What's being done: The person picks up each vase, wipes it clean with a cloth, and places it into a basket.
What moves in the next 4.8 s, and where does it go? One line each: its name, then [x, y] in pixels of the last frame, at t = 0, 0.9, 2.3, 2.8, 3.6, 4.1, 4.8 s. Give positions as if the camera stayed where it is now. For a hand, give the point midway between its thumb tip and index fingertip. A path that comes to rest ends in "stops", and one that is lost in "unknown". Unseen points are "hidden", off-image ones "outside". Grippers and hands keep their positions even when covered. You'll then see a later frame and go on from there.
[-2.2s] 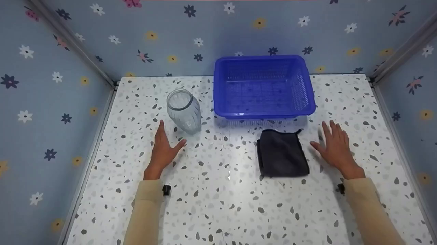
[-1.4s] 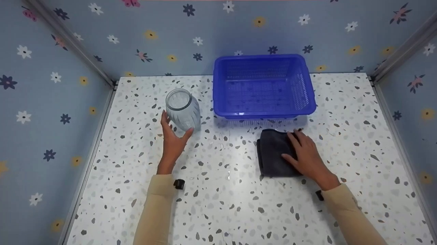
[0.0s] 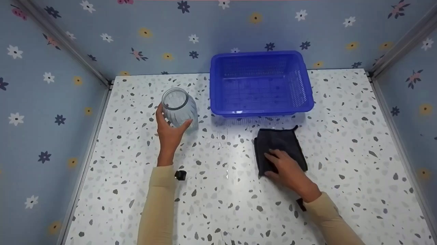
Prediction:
clear ribbed glass vase: [180, 109] [180, 109] [199, 126] [209, 130] [227, 135] [231, 137] [235, 136]
dark gray folded cloth: [279, 152] [280, 151] [276, 147] [268, 146] [253, 137] [251, 136] [254, 137]
left hand: [173, 108] [174, 110] [192, 127] [202, 131] [218, 137] [223, 138] [230, 133]
right hand: [260, 159] [264, 158] [274, 139] [270, 134] [257, 121] [250, 131] [250, 131]

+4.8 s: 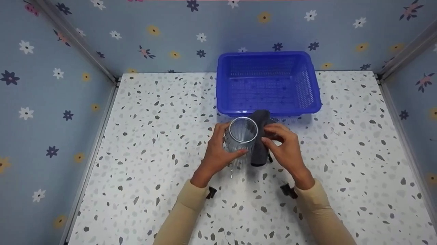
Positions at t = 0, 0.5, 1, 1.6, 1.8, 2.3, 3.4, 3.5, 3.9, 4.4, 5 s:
dark gray folded cloth: [261, 137] [261, 138] [261, 138] [261, 139] [260, 140] [261, 144] [262, 144] [263, 142] [261, 138] [261, 139] [261, 147]

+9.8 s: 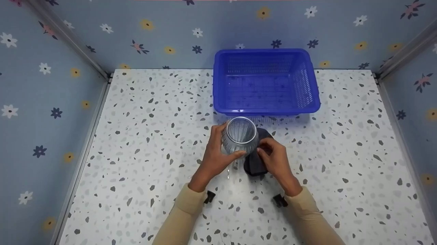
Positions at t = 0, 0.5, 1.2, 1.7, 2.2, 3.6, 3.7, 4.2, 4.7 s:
dark gray folded cloth: [258, 152] [258, 151] [260, 141] [259, 144] [258, 153] [260, 142] [260, 142] [259, 149] [258, 153]
right hand: [253, 143] [254, 142] [255, 131] [256, 136] [252, 144] [255, 132] [256, 133] [255, 140] [252, 144]

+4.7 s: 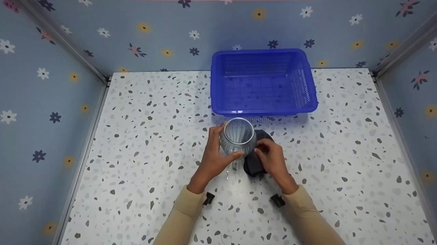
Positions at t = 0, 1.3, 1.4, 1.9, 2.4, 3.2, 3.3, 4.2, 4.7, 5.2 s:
dark gray folded cloth: [257, 153] [258, 140] [258, 139] [257, 141] [257, 141] [258, 139] [257, 139] [257, 150] [257, 150] [260, 140]
right hand: [250, 145] [253, 130] [254, 129] [253, 131] [253, 131] [252, 131] [253, 131] [251, 141] [251, 141] [253, 131]

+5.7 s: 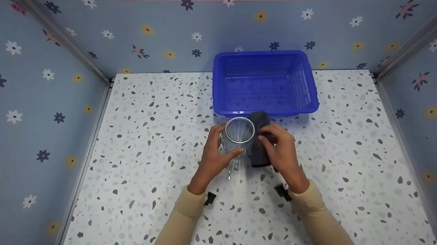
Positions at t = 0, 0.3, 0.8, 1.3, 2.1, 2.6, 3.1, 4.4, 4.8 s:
dark gray folded cloth: [260, 139] [259, 141] [259, 148] [259, 152] [261, 140] [260, 140] [258, 148] [260, 145] [261, 142]
right hand: [253, 130] [255, 133] [254, 139] [251, 144] [254, 132] [254, 132] [255, 138] [256, 135] [254, 131]

